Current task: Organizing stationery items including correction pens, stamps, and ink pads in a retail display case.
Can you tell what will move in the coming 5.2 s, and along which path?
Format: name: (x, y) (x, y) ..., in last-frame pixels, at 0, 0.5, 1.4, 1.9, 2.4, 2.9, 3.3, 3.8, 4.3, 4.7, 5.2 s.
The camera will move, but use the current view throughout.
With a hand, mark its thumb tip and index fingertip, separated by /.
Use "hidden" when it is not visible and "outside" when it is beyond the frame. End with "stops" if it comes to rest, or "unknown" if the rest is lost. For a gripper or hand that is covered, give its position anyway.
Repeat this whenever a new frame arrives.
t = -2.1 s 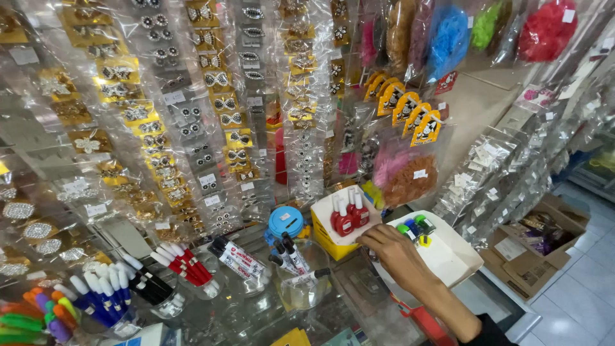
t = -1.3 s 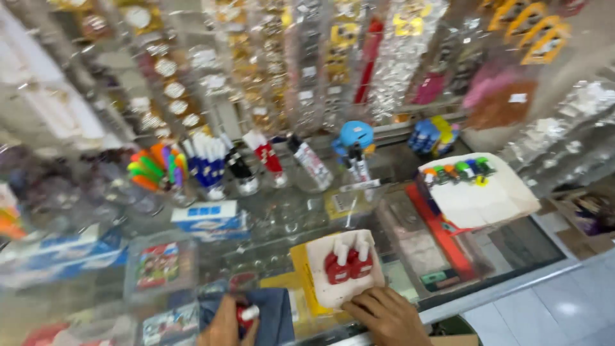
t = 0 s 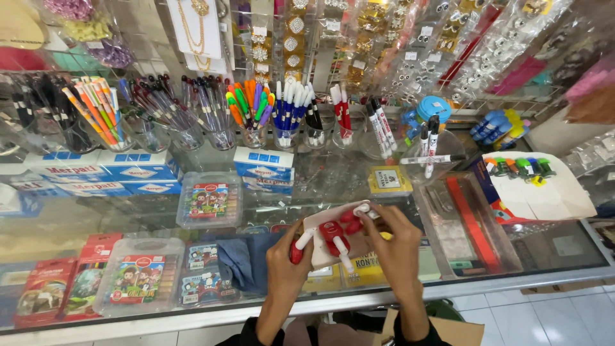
yellow correction pen display box: (336, 235) (343, 234) (341, 233) (341, 240) (344, 239) (343, 244) (381, 314) outside outside outside outside
red correction pen with white cap: (299, 248) (300, 248) (300, 247) (298, 249) (308, 265) (302, 262) (323, 318) outside outside (185, 328) (174, 243)
red correction pen with white cap: (338, 245) (338, 245) (334, 237) (382, 208) (379, 206) (374, 209) stops
red correction pen with white cap: (331, 232) (332, 231) (328, 229) (374, 202) (371, 200) stops
red correction pen with white cap: (356, 224) (393, 194) stops
red correction pen with white cap: (351, 216) (386, 186) stops
left hand: (310, 241)/(302, 217) (313, 240)/(303, 218) (313, 241)/(300, 218) (309, 243)/(301, 220) (308, 248)/(304, 224) (306, 243)/(302, 224) (333, 292)/(338, 276) outside outside outside (195, 283)/(159, 263)
right hand: (365, 219)/(369, 206) (397, 183)/(407, 175) (339, 254)/(340, 233) (387, 200)/(391, 192) (365, 206)/(377, 182) (388, 217)/(400, 191) outside/(422, 286) outside outside outside outside

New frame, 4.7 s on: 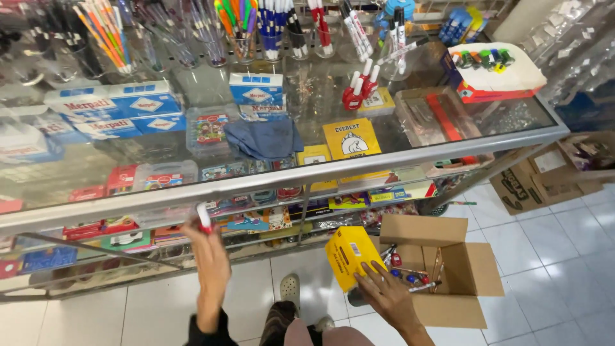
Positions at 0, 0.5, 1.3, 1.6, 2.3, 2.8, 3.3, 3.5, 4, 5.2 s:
yellow correction pen display box: (354, 257) (345, 224) (220, 217) (245, 218) (286, 225) (308, 218) (309, 215) (328, 217) (314, 202) (342, 220)
blue cleaning cloth: (262, 138) (262, 138) (244, 129) (302, 215) (324, 227) (315, 237) (315, 254) (308, 257) (318, 242) (357, 218)
red correction pen with white cap: (205, 221) (185, 147) (173, 164) stops
left hand: (220, 225)/(205, 218) (209, 155)/(177, 137) (173, 245)/(192, 213) (216, 230)/(214, 194) (253, 219)/(268, 182) (282, 223)/(285, 179) (286, 225)/(288, 180) (319, 240)/(320, 189) (310, 228)/(312, 178) (328, 223)/(320, 187)
right hand: (362, 293)/(357, 272) (382, 238)/(380, 215) (263, 148)/(257, 133) (315, 215)/(312, 197) (319, 259)/(317, 242) (329, 261)/(325, 247) (333, 257)/(330, 240) (316, 264)/(311, 249) (324, 250)/(316, 233) (345, 237)/(341, 224)

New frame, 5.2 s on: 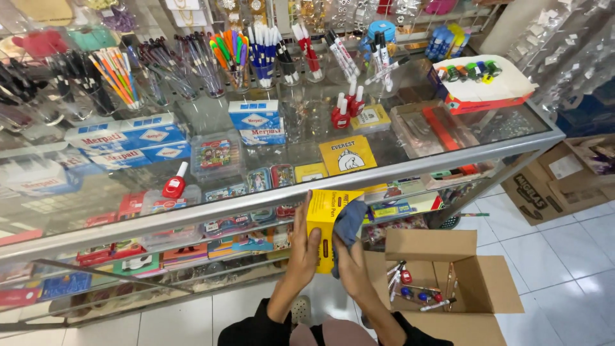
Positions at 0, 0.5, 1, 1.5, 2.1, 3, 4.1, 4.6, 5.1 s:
yellow correction pen display box: (330, 226) (326, 222) (343, 243) (310, 250) (288, 228) (284, 236) (294, 235) (313, 234) (330, 258)
blue cleaning cloth: (350, 226) (352, 239) (374, 249) (390, 206) (362, 217) (322, 220) (367, 267) (372, 257) (390, 229)
left hand: (314, 228)/(308, 196) (327, 234)/(309, 198) (319, 244)/(319, 217) (299, 246)/(302, 228) (280, 236)/(281, 217) (277, 241)/(280, 222) (274, 242)/(289, 225) (313, 270)/(334, 252) (324, 290)/(331, 265)
right hand: (338, 245)/(335, 233) (355, 235)/(344, 225) (373, 227)/(356, 214) (381, 213)/(380, 201) (343, 232)/(340, 214) (325, 253)/(322, 236) (348, 281)/(360, 261) (369, 275)/(374, 247) (414, 221)/(396, 212)

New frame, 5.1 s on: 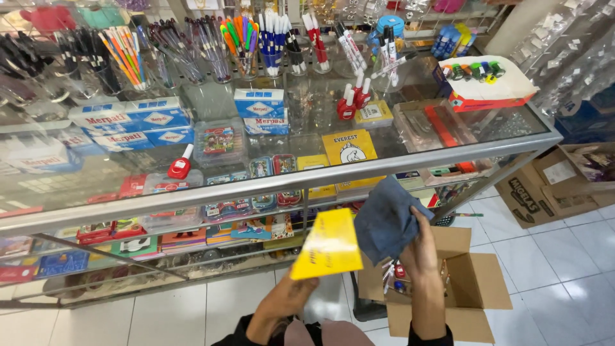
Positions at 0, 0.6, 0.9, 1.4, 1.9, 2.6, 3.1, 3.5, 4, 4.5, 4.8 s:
yellow correction pen display box: (329, 245) (306, 239) (297, 238) (276, 243) (305, 244) (297, 257) (350, 305) (318, 268) (212, 173) (268, 132) (280, 130)
blue cleaning cloth: (388, 219) (358, 230) (360, 242) (323, 246) (354, 252) (361, 278) (388, 252) (354, 231) (365, 158) (382, 122) (384, 121)
left hand: (322, 276)/(330, 252) (275, 240)/(264, 212) (297, 244)/(260, 222) (272, 259)/(259, 222) (260, 268)/(260, 232) (284, 287)/(283, 262) (346, 313)/(313, 263) (315, 270)/(297, 226) (212, 176)/(182, 151) (261, 136)/(238, 130) (267, 140)/(246, 130)
right hand: (412, 211)/(395, 203) (336, 252)/(341, 240) (343, 256)/(351, 252) (318, 273)/(316, 256) (337, 269)/(342, 256) (370, 291)/(357, 276) (409, 270)/(378, 259) (339, 249)/(346, 228) (358, 140)/(375, 142) (361, 97)/(375, 84) (345, 94)/(353, 85)

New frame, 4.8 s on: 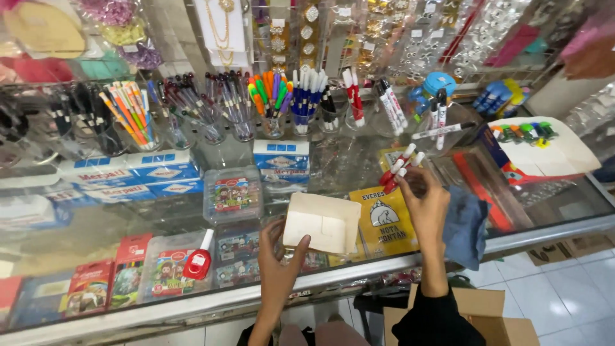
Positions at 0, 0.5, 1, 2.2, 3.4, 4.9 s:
red correction pen with white cap: (393, 183) (320, 224) (306, 217) stops
red correction pen with white cap: (387, 177) (387, 177) (387, 177) (309, 222) (304, 225) (304, 225)
red correction pen with white cap: (411, 165) (411, 165) (411, 165) (411, 165) (340, 232) (304, 236)
red correction pen with white cap: (403, 159) (403, 159) (403, 159) (403, 159) (403, 159) (348, 230)
left hand: (307, 240)/(278, 220) (314, 262)/(282, 203) (318, 261)/(293, 214) (316, 261)/(294, 211) stops
right hand: (399, 178)/(409, 168) (332, 219)/(338, 201) (305, 219)/(312, 204) (312, 227)/(315, 213) (348, 226)/(355, 210) (374, 224)/(376, 207)

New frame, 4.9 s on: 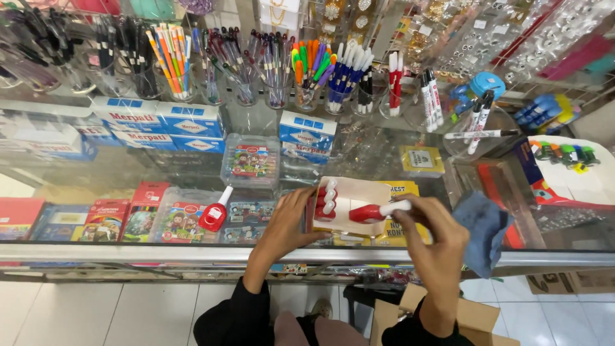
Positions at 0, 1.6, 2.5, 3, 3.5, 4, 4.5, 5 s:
yellow correction pen display box: (351, 207) (356, 202) (361, 204) (448, 234) stops
red correction pen with white cap: (214, 214) (359, 235) (363, 201) (438, 240) stops
red correction pen with white cap: (372, 212) (351, 201) stops
red correction pen with white cap: hidden hidden (412, 331) (412, 331) (412, 331) outside outside (370, 329)
left hand: (329, 239)/(317, 185) (353, 247)/(352, 217) (339, 242)/(317, 182) unknown
right hand: (405, 209)/(412, 192) (358, 247)/(365, 220) (357, 211)/(374, 196) outside outside outside outside (472, 306)/(490, 276)

